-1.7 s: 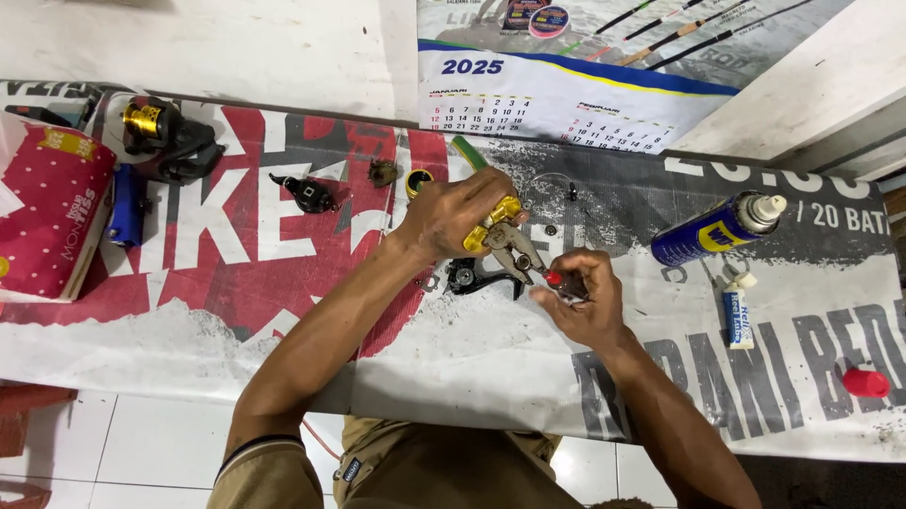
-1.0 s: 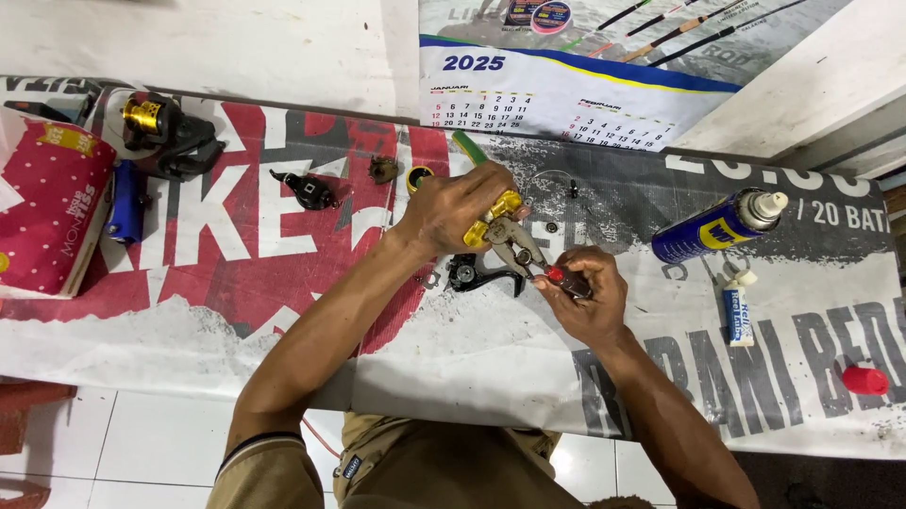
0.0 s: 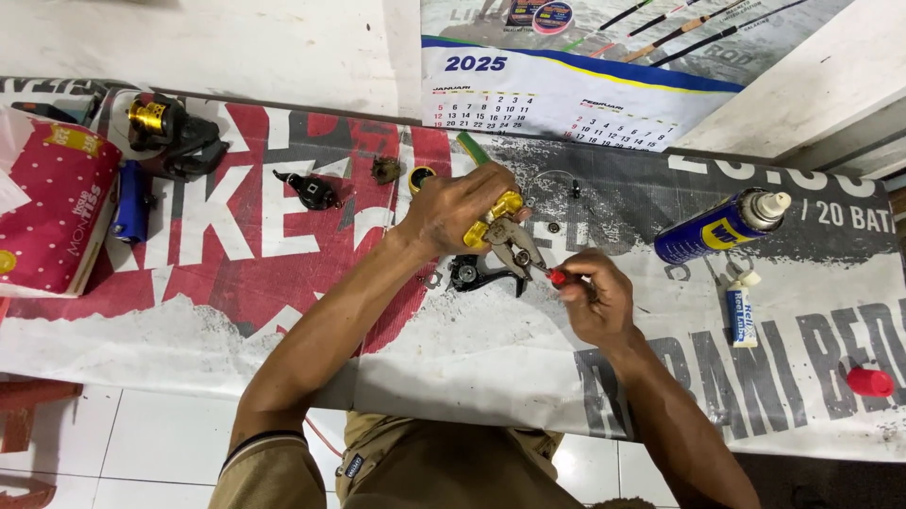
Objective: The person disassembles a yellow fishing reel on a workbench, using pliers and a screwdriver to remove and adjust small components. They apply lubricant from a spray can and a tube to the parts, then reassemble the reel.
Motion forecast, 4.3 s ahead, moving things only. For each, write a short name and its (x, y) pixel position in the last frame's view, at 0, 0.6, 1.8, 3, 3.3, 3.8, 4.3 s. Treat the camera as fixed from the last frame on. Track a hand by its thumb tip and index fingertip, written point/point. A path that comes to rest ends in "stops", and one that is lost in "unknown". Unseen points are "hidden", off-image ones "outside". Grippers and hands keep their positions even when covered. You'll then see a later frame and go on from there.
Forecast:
green and yellow pliers: (495, 222) (500, 224) (524, 207) (788, 312) (797, 304) (789, 313) (789, 313)
red and clear handled screwdriver: (561, 279) (563, 277) (607, 301) (614, 311) (614, 311) (614, 311) (607, 333)
small metal ball bearing: (522, 257) (524, 257) (579, 256) (579, 264) (579, 266) (579, 266) hidden
stained tissue wad: hidden hidden hidden (600, 282) (561, 279) (533, 256) hidden
left hand: (514, 236)/(518, 189) (519, 243)/(522, 187) (550, 208)/(526, 184) (637, 294)/(631, 281) (599, 285)/(582, 279) (526, 274)/(562, 247) (560, 312)/(575, 294)
right hand: (566, 286)/(561, 274) (554, 284)/(568, 265) (613, 314)/(626, 308) (755, 367)/(820, 323) (775, 347)/(831, 308) (631, 331)/(653, 304) (616, 353)/(617, 327)

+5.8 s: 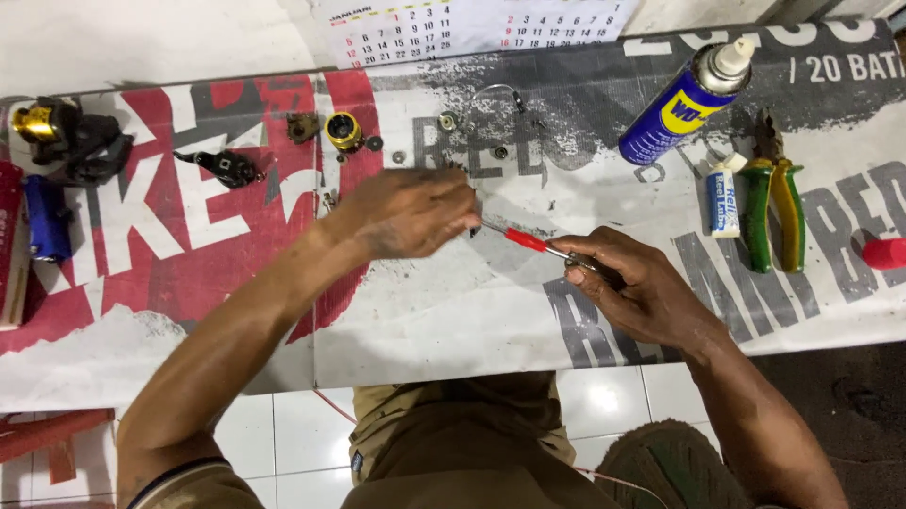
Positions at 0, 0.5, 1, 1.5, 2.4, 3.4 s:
red and clear handled screwdriver: (538, 245) (551, 263) (539, 305) (542, 353) (538, 272) (534, 353)
left hand: (467, 226)/(472, 208) (500, 246)/(505, 226) (512, 307)/(506, 288) (505, 343)/(504, 326) (503, 278)/(518, 255) (507, 349)/(502, 321)
right hand: (577, 268)/(554, 241) (552, 279)/(531, 236) (552, 314)/(551, 311) (562, 354)/(573, 364) (551, 280)/(555, 308) (546, 366)/(568, 404)

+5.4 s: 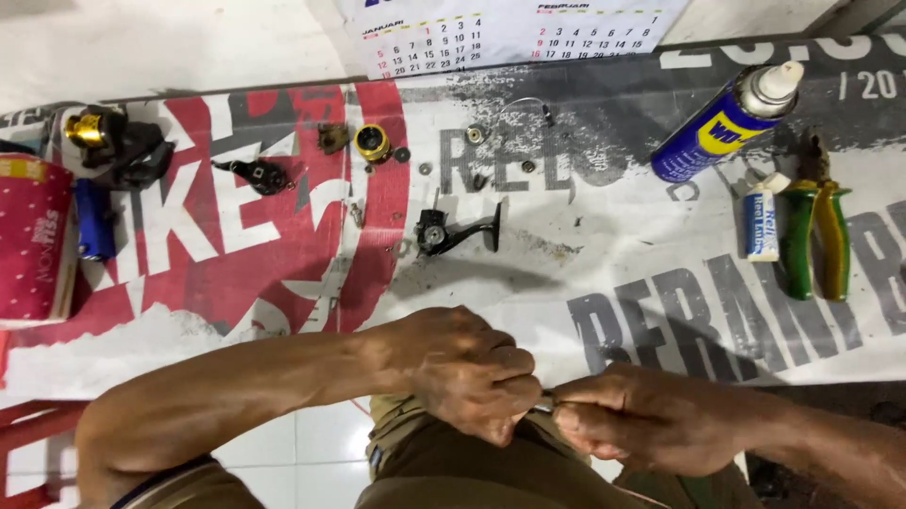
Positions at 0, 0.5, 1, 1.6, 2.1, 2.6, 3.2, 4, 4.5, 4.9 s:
red and clear handled screwdriver: (552, 397) (537, 378) (536, 338) (538, 311) (539, 289) (562, 339) (523, 318) (501, 300) (482, 298) (468, 274)
small metal ball bearing: hidden hidden hidden (545, 292) (547, 260) (503, 285) (483, 295) (478, 269) (483, 257) (497, 223)
stained tissue wad: hidden hidden hidden (469, 284) (484, 272) (459, 287) (427, 306) (405, 280) (421, 279) hidden
left hand: (526, 419)/(530, 392) (476, 329)/(508, 348) (507, 340)/(508, 335) (532, 297)/(545, 281) (548, 280)/(567, 255) (503, 297)/(514, 271) (469, 300)/(483, 285) (474, 288)/(475, 265) (469, 278)/(473, 263) (442, 247)/(488, 223)
right hand: (570, 425)/(593, 455) (563, 384)/(568, 406) (559, 348)/(569, 353) (542, 297)/(533, 305) (543, 285)/(520, 293) (544, 304)/(530, 332) (525, 316)/(503, 339) (501, 279)/(481, 295) (485, 280)/(470, 288) (485, 256)/(476, 222)

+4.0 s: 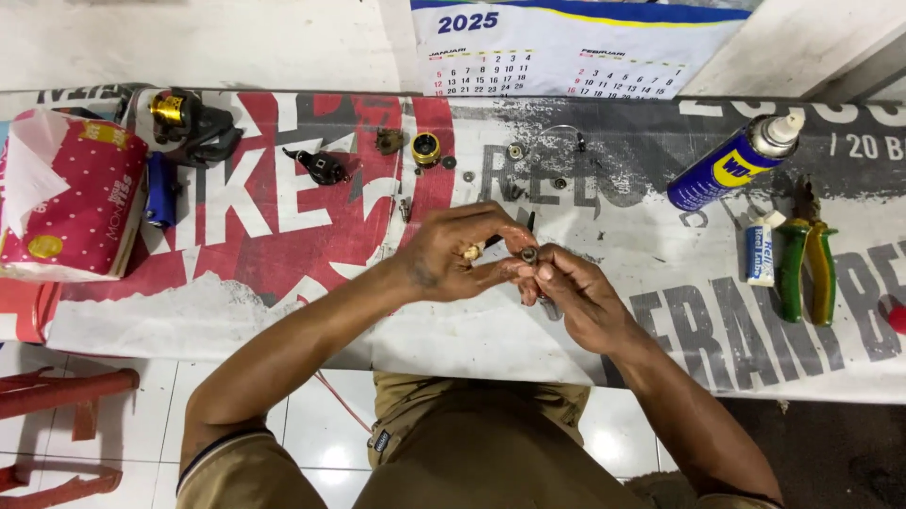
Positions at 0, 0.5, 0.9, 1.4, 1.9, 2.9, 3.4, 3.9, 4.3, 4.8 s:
red and clear handled screwdriver: (541, 287) (519, 289) (516, 262) (489, 255) (502, 303) (481, 322) (487, 313) (455, 265) (430, 229) (512, 223)
small metal ball bearing: (528, 254) (531, 247) (545, 219) (543, 243) hidden hidden hidden hidden hidden hidden
left hand: (529, 266)/(533, 245) (528, 255)/(527, 247) (499, 233)/(536, 219) (501, 263)/(502, 255) (500, 307)/(473, 296) (474, 329)/(464, 316) (481, 325)/(455, 314) (447, 286)/(447, 282) (429, 245)/(421, 234) (504, 228)/(516, 228)
right hand: (543, 268)/(522, 282) (525, 271)/(508, 278) (531, 248)/(525, 219) (527, 258)/(539, 214) (529, 338)/(531, 324) (517, 355)/(533, 364) (527, 339)/(540, 358) (548, 330)/(569, 326) (541, 283)/(538, 274) (530, 275)/(523, 244)

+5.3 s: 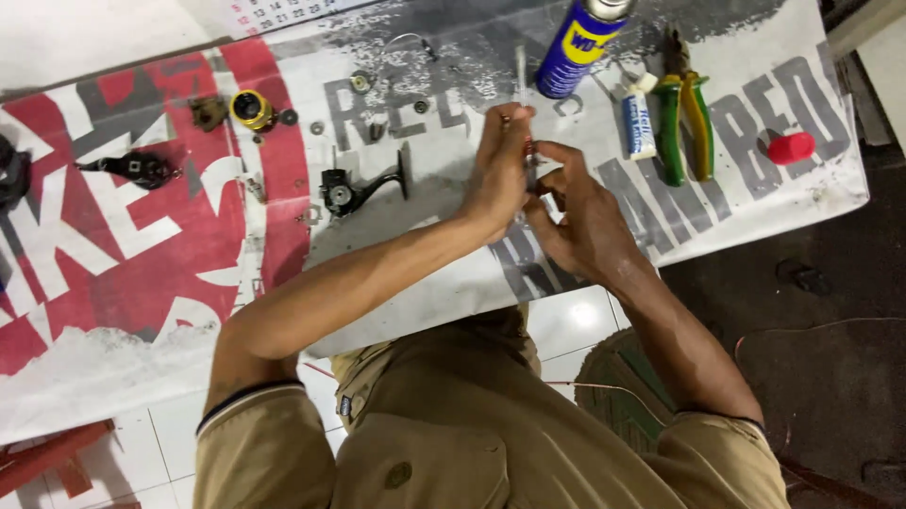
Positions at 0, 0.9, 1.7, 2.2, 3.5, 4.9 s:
red and clear handled screwdriver: (528, 141) (597, 130) (576, 139) stops
small metal ball bearing: hidden hidden (333, 192) (291, 169) hidden hidden
stained tissue wad: hidden hidden hidden (250, 207) (275, 209) (273, 206)
left hand: (514, 113)/(531, 116) (341, 167)/(368, 151) (326, 201)/(317, 177) (295, 182)/(288, 169) (309, 197)/(316, 191) (317, 193)/(318, 188)
right hand: (527, 205)/(539, 153) (593, 171)/(598, 128) (368, 179)/(322, 117) (323, 181)/(303, 163) (318, 197)/(308, 189) (314, 194)/(300, 184)

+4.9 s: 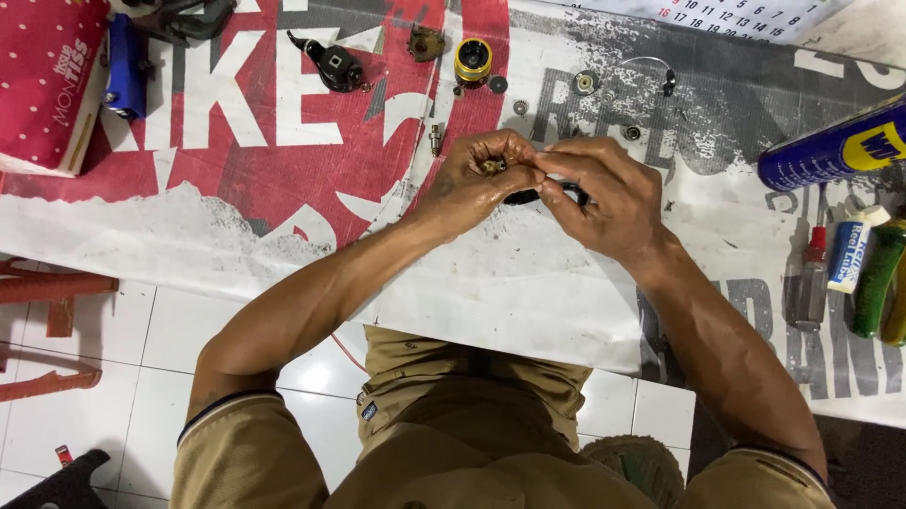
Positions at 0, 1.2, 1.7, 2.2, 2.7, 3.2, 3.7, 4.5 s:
stained tissue wad: (490, 165) (493, 167) (494, 171) (497, 170) (491, 165) (525, 155) (543, 167) (561, 157)
left hand: (545, 175)/(546, 170) (543, 172)/(543, 170) (545, 175)/(548, 170) (545, 180)/(550, 174) (540, 165)/(541, 164) (517, 166)/(560, 96) (530, 170)/(569, 112) (547, 174)/(558, 139)
right hand: (543, 174)/(538, 157) (542, 175)/(543, 156) (534, 179)/(542, 152) (535, 181)/(547, 162) (537, 176)/(540, 161) (539, 174)/(534, 154) (560, 180)/(557, 160) (571, 172)/(570, 157)

